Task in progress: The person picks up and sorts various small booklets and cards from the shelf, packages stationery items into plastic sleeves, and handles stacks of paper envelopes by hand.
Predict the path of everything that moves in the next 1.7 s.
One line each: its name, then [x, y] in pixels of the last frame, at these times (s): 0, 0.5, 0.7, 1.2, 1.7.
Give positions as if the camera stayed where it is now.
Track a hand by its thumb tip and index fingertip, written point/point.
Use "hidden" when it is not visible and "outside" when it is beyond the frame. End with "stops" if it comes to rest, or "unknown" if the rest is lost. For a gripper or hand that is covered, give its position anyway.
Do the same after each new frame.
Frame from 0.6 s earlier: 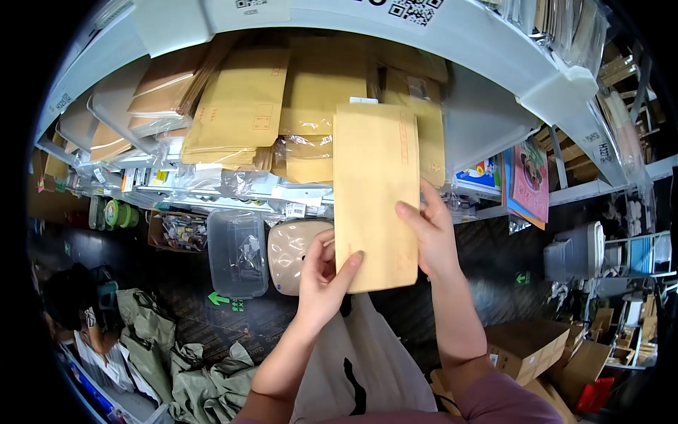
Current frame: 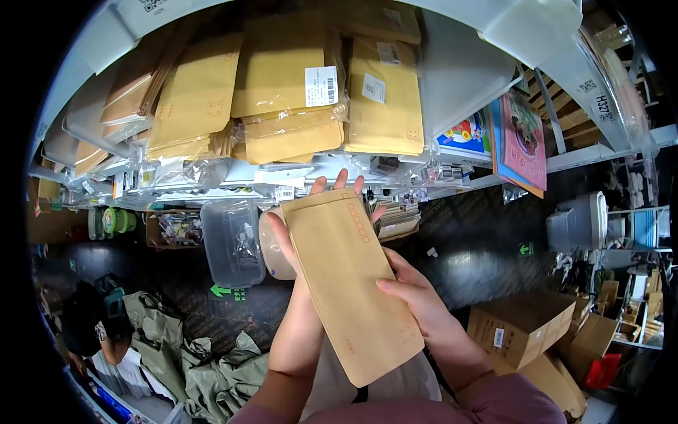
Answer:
stack of brown paper envelopes: [352, 284] [342, 275] [324, 265] [320, 263] [308, 262]
left hand: [262, 218]/[322, 170] [253, 217]/[288, 185] [226, 241]/[250, 194] [223, 246]/[252, 223] [210, 290]/[226, 192]
right hand: [377, 282]/[364, 250] [402, 273]/[376, 266] [429, 270]/[384, 265] [378, 293]/[371, 270] [368, 296]/[365, 266]

